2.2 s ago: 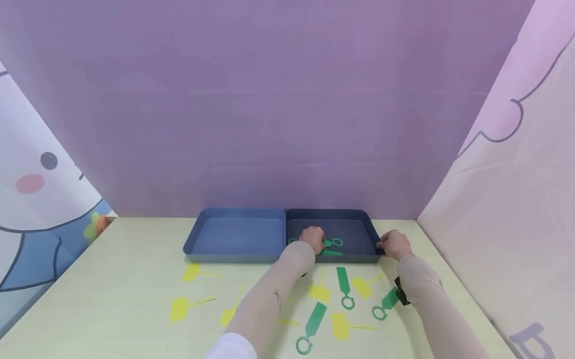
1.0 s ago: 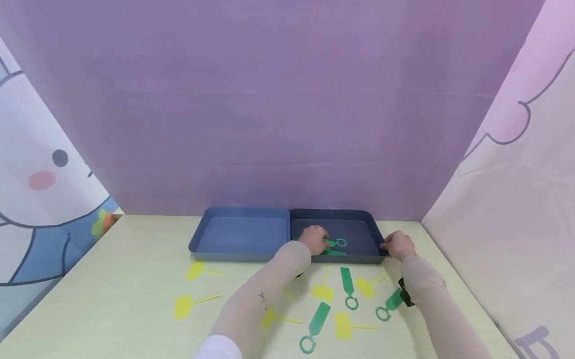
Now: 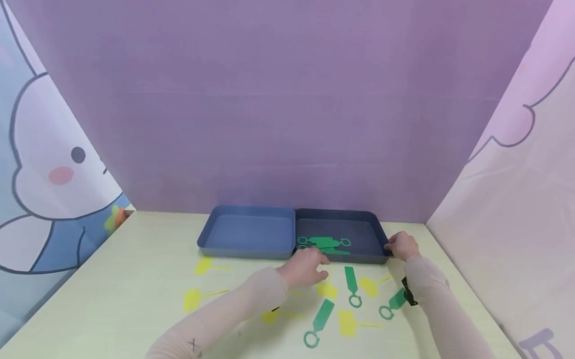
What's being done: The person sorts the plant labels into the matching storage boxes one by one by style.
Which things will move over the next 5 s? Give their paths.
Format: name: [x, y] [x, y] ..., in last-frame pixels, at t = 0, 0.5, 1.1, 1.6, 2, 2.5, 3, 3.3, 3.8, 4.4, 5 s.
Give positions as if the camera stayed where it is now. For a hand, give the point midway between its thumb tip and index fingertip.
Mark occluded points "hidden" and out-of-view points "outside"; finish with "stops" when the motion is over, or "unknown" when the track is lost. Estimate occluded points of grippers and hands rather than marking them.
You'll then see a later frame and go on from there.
green ring plant label: [320, 322] [320, 322] [322, 318] [325, 313] [325, 312] [324, 312] [326, 313] [326, 308] [323, 285] [328, 255] [333, 242]
left hand: [328, 270] [322, 310] [324, 323] [320, 317] [318, 318] [319, 319] [324, 317] [326, 311] [324, 289] [327, 258] [331, 244]

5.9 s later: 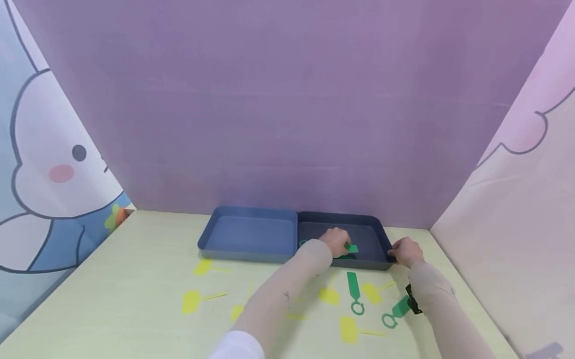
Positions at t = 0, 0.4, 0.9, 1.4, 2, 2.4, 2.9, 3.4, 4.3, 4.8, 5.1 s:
left hand: [348, 251] [354, 253] [352, 254] [350, 254] [351, 249] [354, 255] [347, 263] [345, 272] [354, 293] stops

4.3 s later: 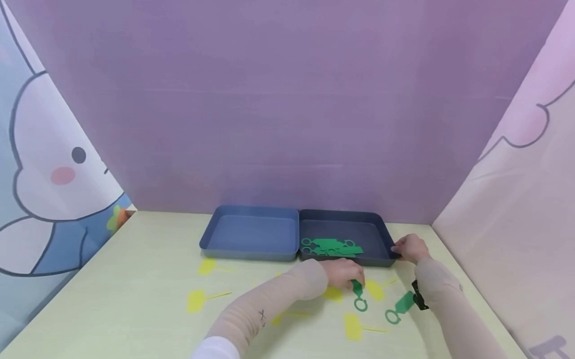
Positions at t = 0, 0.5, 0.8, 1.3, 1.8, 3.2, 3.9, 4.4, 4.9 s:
green ring plant label: [358, 288] [358, 291] [359, 291] [361, 288] [352, 280] [334, 237] [328, 236] stops
left hand: [357, 290] [355, 291] [356, 292] [357, 290] [349, 282] [333, 238] [326, 237] stops

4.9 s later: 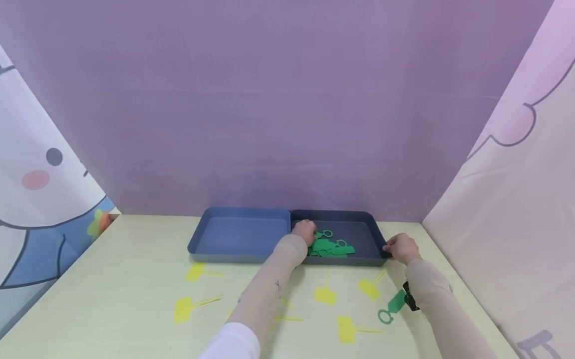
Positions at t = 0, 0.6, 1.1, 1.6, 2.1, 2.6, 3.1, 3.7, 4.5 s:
left hand: [315, 235] [315, 235] [316, 235] [321, 236] [329, 241] [354, 275] [376, 300] [398, 318] [398, 313]

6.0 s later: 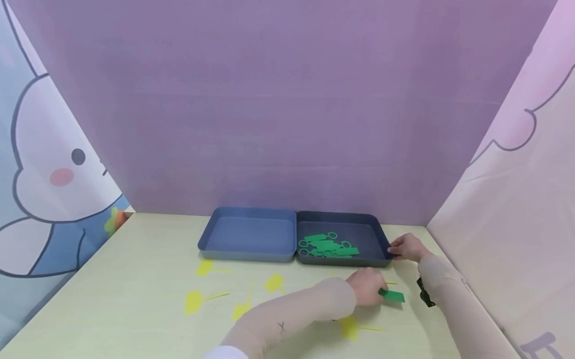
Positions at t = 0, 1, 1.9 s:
green ring plant label: [387, 294] [337, 252] [333, 245]
left hand: [384, 295] [340, 254] [330, 246]

